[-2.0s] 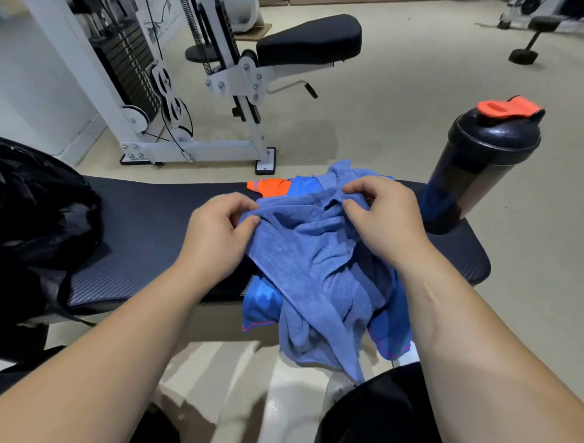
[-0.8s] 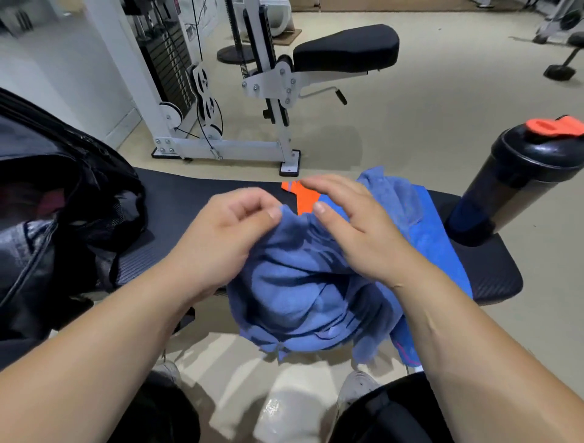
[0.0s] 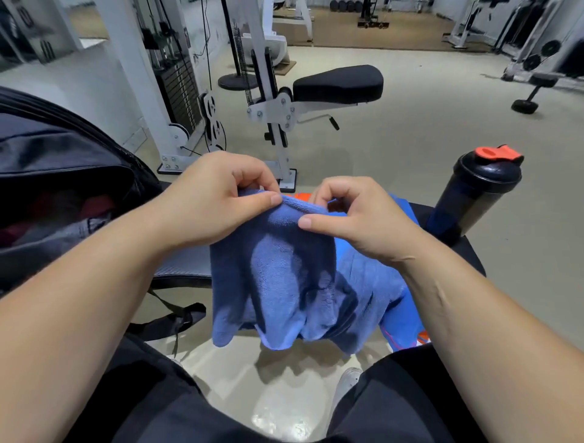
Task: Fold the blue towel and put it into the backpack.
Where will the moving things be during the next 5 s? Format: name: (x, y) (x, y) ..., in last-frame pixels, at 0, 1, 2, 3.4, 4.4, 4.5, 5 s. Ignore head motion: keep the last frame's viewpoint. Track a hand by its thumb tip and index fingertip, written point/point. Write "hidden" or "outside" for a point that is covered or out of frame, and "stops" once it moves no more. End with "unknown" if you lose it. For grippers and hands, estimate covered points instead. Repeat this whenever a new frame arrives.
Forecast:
blue towel: (276, 265) (321, 285) (321, 258) (325, 245) (318, 234) (316, 236) (312, 228)
left hand: (282, 196)/(274, 202) (289, 227)/(271, 242) (302, 190)/(294, 194) (233, 235)/(228, 241) (208, 214)/(221, 198) (191, 191)/(206, 177) (203, 204)/(208, 192)
right hand: (300, 222)/(322, 220) (388, 217)/(385, 218) (366, 188)/(374, 178) (281, 253)/(289, 225) (258, 231)/(264, 218) (255, 218)/(262, 197) (232, 232)/(235, 208)

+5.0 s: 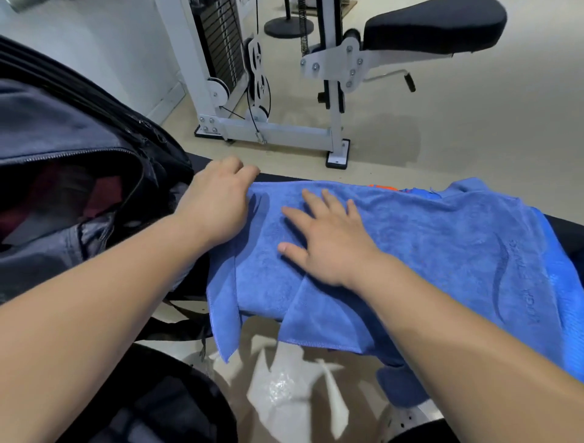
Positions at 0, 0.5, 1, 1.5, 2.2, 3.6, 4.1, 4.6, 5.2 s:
blue towel: (392, 247) (389, 252) (405, 256) (391, 244) (361, 277) (399, 290) (417, 246) (414, 244) (327, 226)
left hand: (242, 196)/(249, 179) (229, 294)/(196, 310) (239, 289)/(242, 287) (217, 262)/(227, 256) (312, 244)/(333, 215) (317, 278)/(304, 280) (304, 305)/(303, 283) (283, 289)/(295, 286) (207, 262)/(220, 259)
right hand: (279, 243)/(284, 205) (215, 251)/(201, 232) (250, 237)/(265, 227) (237, 181)/(250, 193) (313, 139)/(304, 128) (362, 228)/(371, 203) (301, 231)/(301, 211) (299, 204)/(304, 199) (208, 205)/(220, 180)

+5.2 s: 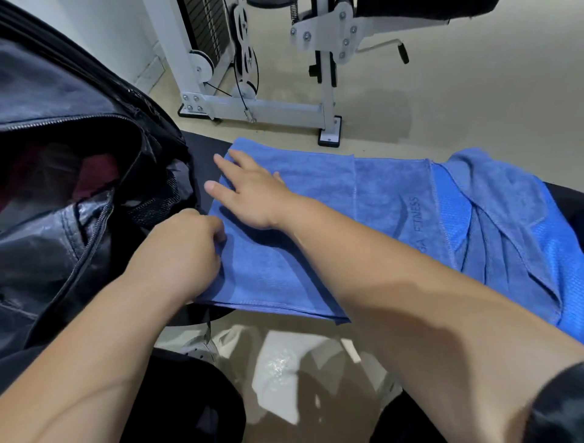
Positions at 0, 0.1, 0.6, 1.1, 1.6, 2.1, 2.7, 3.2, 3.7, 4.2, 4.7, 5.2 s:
blue towel: (333, 201) (329, 191) (323, 233) (327, 227) (324, 223) (382, 214) (375, 240) (358, 250) (350, 252) (340, 248) (344, 250) (349, 235)
left hand: (211, 243)/(225, 239) (221, 232)/(228, 238) (379, 287)/(344, 284) (354, 295)/(338, 290) (350, 292)/(331, 289) (452, 286)/(437, 287) (418, 229)/(401, 221) (370, 274)/(331, 223) (323, 218)/(298, 178) (280, 175)/(275, 166) (270, 182)/(267, 169) (265, 154)/(256, 143)
right hand: (209, 183)/(218, 157) (227, 182)/(232, 154) (357, 196)/(357, 183) (343, 192)/(346, 174) (334, 187)/(341, 183) (430, 138)/(427, 143) (391, 212)/(399, 174) (379, 269)/(373, 214) (383, 204)/(383, 182) (401, 173)/(396, 166) (413, 180)/(408, 179) (427, 157)/(431, 150)

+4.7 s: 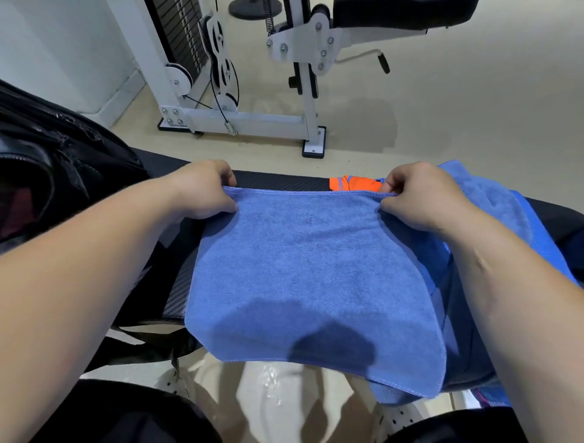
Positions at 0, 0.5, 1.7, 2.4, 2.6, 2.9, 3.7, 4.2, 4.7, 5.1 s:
blue towel: (315, 283) (317, 268) (327, 255) (313, 247) (310, 247) (299, 248) (282, 237) (364, 262) (378, 255) (346, 239)
left hand: (236, 206)/(232, 192) (228, 177)/(216, 167) (222, 295)/(229, 282) (258, 245)/(244, 206) (261, 245)/(247, 206) (255, 229)/(256, 213) (206, 211)/(214, 179) (374, 215)/(385, 195) (389, 210)/(383, 193) (420, 257)/(400, 210)
right hand: (391, 201)/(385, 201) (404, 178)/(406, 171) (424, 314)/(425, 304) (353, 243)/(376, 203) (348, 244)/(375, 201) (302, 238)/(325, 189) (300, 244)/(316, 203) (424, 234)/(402, 211) (436, 212)/(424, 213) (410, 222)/(396, 222)

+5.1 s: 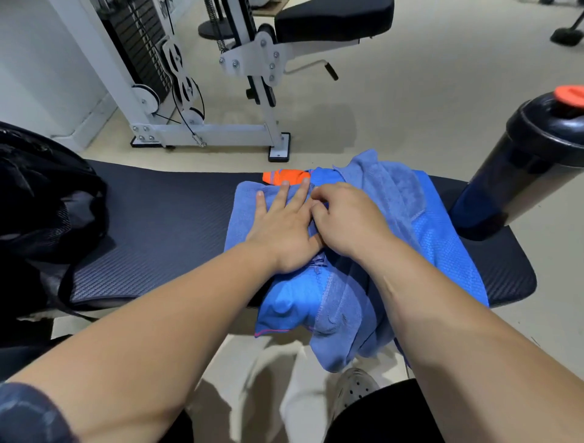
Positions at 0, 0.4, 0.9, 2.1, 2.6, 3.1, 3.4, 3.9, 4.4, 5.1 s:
blue towel: (269, 219) (272, 224) (259, 226) (250, 211) (237, 227) (241, 230) (253, 226) (256, 230) (215, 282) outside
black backpack: (44, 215) (44, 215) (44, 215) (44, 215) (44, 215) (44, 215) (44, 215) (44, 215) (44, 215) outside
left hand: (328, 228)/(319, 193) (253, 232)/(234, 217) (233, 221)/(216, 220) (232, 197)/(229, 189) (233, 274)/(228, 205) (251, 188)/(250, 166) (255, 210)/(252, 187) (256, 223)/(251, 184) (228, 284)/(237, 227) outside
right hand: (317, 200)/(311, 201) (286, 198)/(283, 186) (290, 202)/(291, 182) (270, 206)/(269, 180) (262, 266)/(258, 210) (257, 267)/(262, 215) (265, 214)/(263, 213) (271, 221)/(277, 194) (251, 255)/(246, 228) outside

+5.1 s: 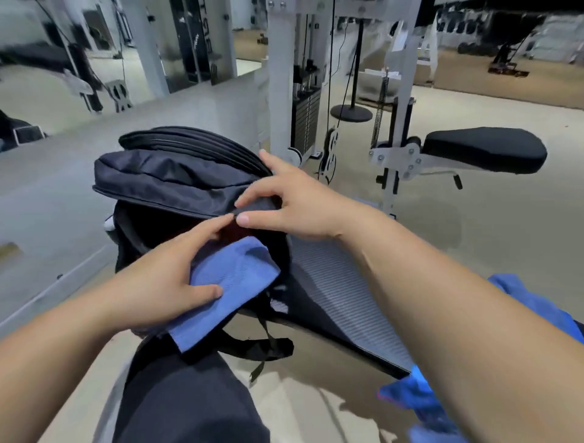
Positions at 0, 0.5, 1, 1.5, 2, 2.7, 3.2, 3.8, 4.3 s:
blue towel: (226, 288) (255, 297) (249, 282) (237, 212) (225, 223) (225, 215) (193, 209) stops
black backpack: (192, 219) (224, 200) (249, 207) (253, 224) (248, 223) (244, 224) (236, 216) (203, 213) (203, 213)
left hand: (221, 289)/(237, 215) (244, 300)/(273, 242) (247, 273)/(269, 219) (232, 208)/(251, 183) (229, 217)/(234, 200) (229, 237)/(229, 207) (306, 294)/(311, 268) (239, 277)/(254, 253) (378, 322)/(378, 296)
right hand: (237, 223)/(235, 209) (284, 159)/(294, 128) (312, 144)/(324, 123) (305, 153)/(316, 123) (305, 165)/(314, 125) (299, 175)/(308, 128) (319, 225)/(334, 184) (265, 255)/(275, 216) (404, 306)/(408, 286)

